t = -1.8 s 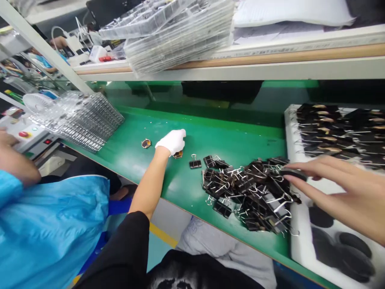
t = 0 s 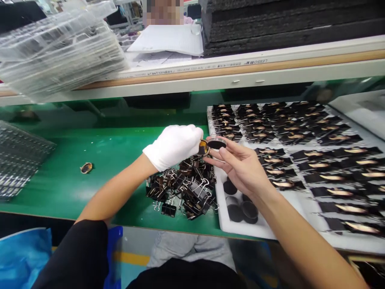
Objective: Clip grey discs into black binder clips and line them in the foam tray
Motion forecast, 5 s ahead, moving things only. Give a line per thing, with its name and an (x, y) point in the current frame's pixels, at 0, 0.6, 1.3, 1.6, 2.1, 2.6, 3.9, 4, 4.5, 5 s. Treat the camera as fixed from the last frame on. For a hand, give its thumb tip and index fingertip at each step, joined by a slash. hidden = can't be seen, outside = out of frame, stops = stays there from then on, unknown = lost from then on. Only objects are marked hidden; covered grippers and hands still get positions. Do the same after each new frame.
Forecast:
gold watch case: (203, 148) (206, 151) (204, 158) (206, 159) (210, 156) (208, 166) (220, 149) (220, 149) (219, 153) (238, 143)
dark grey disc: (217, 144) (208, 151) (205, 158) (207, 161) (210, 156) (209, 167) (221, 149) (221, 150) (220, 153) (239, 143)
black binder clip: hidden hidden hidden hidden hidden (193, 155) (205, 151) (205, 151) (208, 153) (230, 150)
left hand: (195, 140)/(191, 141) (204, 144)/(199, 156) (202, 160)/(198, 163) (201, 157)/(197, 163) (191, 172)/(180, 168) (191, 144)/(185, 151) (199, 157)/(178, 161) (199, 157)/(178, 162) (201, 158)/(182, 163) (193, 151)/(179, 161)
right hand: (216, 150)/(214, 138) (214, 153)/(211, 143) (203, 163)/(204, 151) (203, 165)/(207, 160) (209, 157)/(210, 157) (209, 169)/(205, 163) (219, 150)/(218, 148) (218, 151)/(217, 148) (216, 153)/(216, 152) (236, 141)/(230, 142)

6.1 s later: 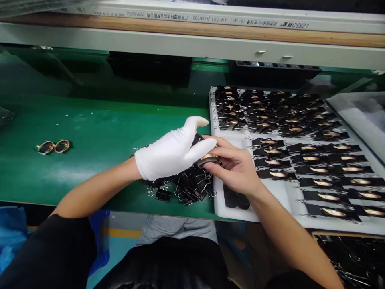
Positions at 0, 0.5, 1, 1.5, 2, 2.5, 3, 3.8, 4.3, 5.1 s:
gold watch case: (209, 160) (229, 144) (227, 147) (241, 148) (240, 158) (239, 157) (319, 197) (299, 189) (266, 185) (266, 185)
gold watch case: (62, 146) (62, 146) (62, 146) (62, 146) (62, 146) (62, 146) (62, 146) hidden hidden (127, 136)
dark grey disc: (209, 162) (230, 148) (224, 150) (235, 150) (227, 162) (223, 156) (254, 182) hidden hidden hidden
black binder clip: hidden (224, 158) (238, 155) (251, 151) (243, 161) (238, 161) (286, 185) (303, 187) hidden hidden
black binder clip: (198, 141) (222, 133) (214, 136) (214, 148) (214, 160) (219, 155) (249, 182) (271, 184) hidden hidden
left hand: (209, 142)/(205, 126) (220, 153)/(196, 148) (214, 145)/(186, 150) (207, 155)/(181, 155) (210, 170)/(186, 164) (219, 153)/(194, 165) (207, 167)/(210, 158) (194, 148)/(196, 145) (63, 113)/(67, 109) (135, 139)/(127, 133)
right hand: (203, 164)/(199, 158) (223, 149)/(216, 147) (215, 153)/(210, 150) (225, 154)/(226, 151) (221, 166)/(217, 164) (218, 161)/(218, 139) (252, 184)/(244, 166) (289, 189)/(279, 181) (247, 187)/(231, 174) (240, 180)/(237, 170)

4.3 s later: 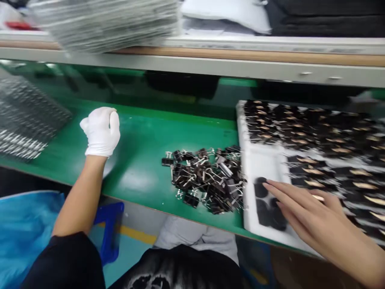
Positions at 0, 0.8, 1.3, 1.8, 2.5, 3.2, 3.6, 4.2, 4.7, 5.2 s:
gold watch case: hidden (157, 139) (221, 139) (235, 155) (253, 147) (247, 156) (246, 165) (264, 142) (267, 141) (283, 138)
dark grey disc: (261, 189) (266, 187) (244, 144) (236, 156) (255, 147) (249, 157) (248, 167) (267, 143) (267, 144) (292, 140)
black binder clip: hidden hidden hidden hidden hidden (240, 138) (237, 154) (245, 142) (251, 145) (278, 148)
left hand: (116, 116)/(117, 113) (164, 142)/(157, 136) (228, 147)/(216, 127) (242, 163)/(232, 146) (231, 168)/(220, 164) (232, 127)/(225, 135) (238, 161)/(204, 154) (237, 144)/(210, 148) (239, 148)/(218, 154) (227, 144)/(213, 149)
right hand: (283, 204)/(264, 187) (275, 195)/(271, 184) (246, 153)/(244, 144) (243, 147)/(236, 148) (254, 145)/(247, 144) (250, 157)/(243, 155) (242, 168)/(239, 162) (267, 142)/(263, 140) (265, 141)/(260, 141) (296, 130)/(277, 139)

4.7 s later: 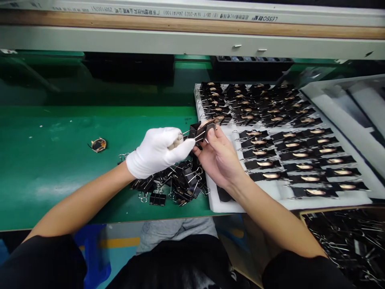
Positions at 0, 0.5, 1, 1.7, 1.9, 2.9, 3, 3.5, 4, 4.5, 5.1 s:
gold watch case: (211, 126) (227, 120) (217, 124) (197, 148) (199, 145) (219, 136) (213, 141) (207, 151) (195, 148) (199, 148) (198, 147)
dark grey disc: (211, 130) (231, 121) (220, 125) (197, 149) (199, 146) (219, 137) (213, 142) (207, 155) (194, 150) (199, 152) (198, 153)
black binder clip: (198, 133) (222, 131) (207, 138) (181, 165) (183, 163) (215, 147) (212, 149) (209, 157) (192, 153) (197, 155) (208, 153)
black binder clip: hidden hidden hidden hidden (186, 140) (187, 134) (192, 139) (192, 153) (185, 152) (188, 147) (187, 149)
left hand: (188, 139)/(169, 150) (179, 135)/(170, 143) (181, 147)/(168, 149) (186, 136)/(158, 148) (191, 147)/(161, 151) (181, 134)/(155, 145) (184, 140)/(158, 150) (188, 159)/(165, 162) (193, 145)/(189, 153) (194, 150)/(195, 149) (192, 154)/(195, 145)
right hand: (207, 127)/(207, 127) (233, 111)/(222, 122) (218, 116)/(215, 127) (191, 150)/(189, 148) (193, 148)/(190, 149) (206, 139)/(208, 142) (202, 147)/(208, 147) (197, 163)/(201, 158) (197, 156)/(193, 137) (209, 134)/(228, 158) (199, 157)/(196, 141)

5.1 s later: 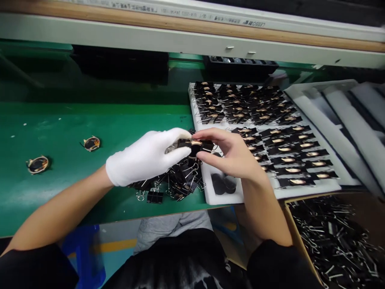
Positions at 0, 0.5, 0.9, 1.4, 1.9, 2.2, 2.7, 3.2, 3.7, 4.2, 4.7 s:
gold watch case: (196, 144) (280, 177) (264, 181) (265, 183) stops
gold watch case: (91, 144) (91, 144) (91, 144) (91, 144) (95, 144) (113, 135) (180, 132) (181, 134) (202, 124) (205, 122) (183, 153)
dark grey disc: (217, 158) (217, 158) (217, 158) (217, 158) (211, 148) (175, 138) (184, 134) (185, 136) (205, 124) (209, 122) (187, 155)
black binder clip: (207, 146) (300, 180) (279, 182) hidden hidden hidden (269, 185) stops
black binder clip: (184, 145) (263, 178) (251, 181) (247, 184) (242, 187) hidden hidden hidden hidden hidden hidden
black binder clip: hidden hidden hidden hidden hidden hidden hidden hidden hidden (182, 156) (182, 134)
left hand: (190, 150)/(191, 141) (177, 146)/(184, 120) (177, 149)/(184, 126) (93, 121)/(92, 115) (105, 148)/(102, 139) (122, 139)/(118, 117) (176, 135)/(192, 104) (183, 140)/(189, 119) (193, 174)/(182, 163) (187, 142)/(178, 148) (185, 135)/(154, 148)
right hand: (197, 152)/(193, 138) (275, 180)/(272, 173) (264, 182)/(261, 178) (228, 163)/(217, 158) (207, 152)/(208, 146) (176, 146)/(169, 130) (190, 130)/(186, 129) (182, 132)/(184, 124) (202, 123)/(199, 116) (205, 122)/(198, 123) (182, 157)/(183, 147)

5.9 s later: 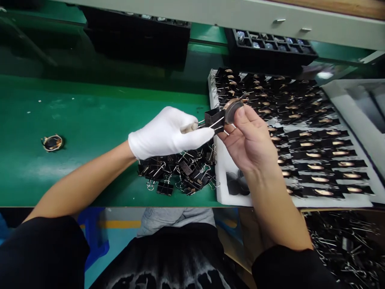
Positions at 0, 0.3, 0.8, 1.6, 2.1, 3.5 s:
gold watch case: (233, 111) (227, 113) (252, 105) (209, 132) (214, 133) (227, 130)
dark grey disc: (235, 112) (229, 115) (257, 105) (209, 133) (213, 135) (227, 133)
black binder clip: (214, 119) (215, 119) (246, 121) (214, 147) (217, 149) (241, 134)
black binder clip: hidden hidden hidden (209, 114) (212, 116) (212, 127)
left hand: (209, 132)/(180, 139) (211, 132)/(183, 142) (202, 135)/(183, 141) (204, 116)/(189, 126) (203, 125)/(182, 133) (202, 123)/(187, 135)
right hand: (234, 108)/(227, 107) (228, 110)/(223, 108) (261, 95)/(238, 104) (208, 132)/(205, 128) (210, 138)/(207, 129) (211, 137)/(215, 130)

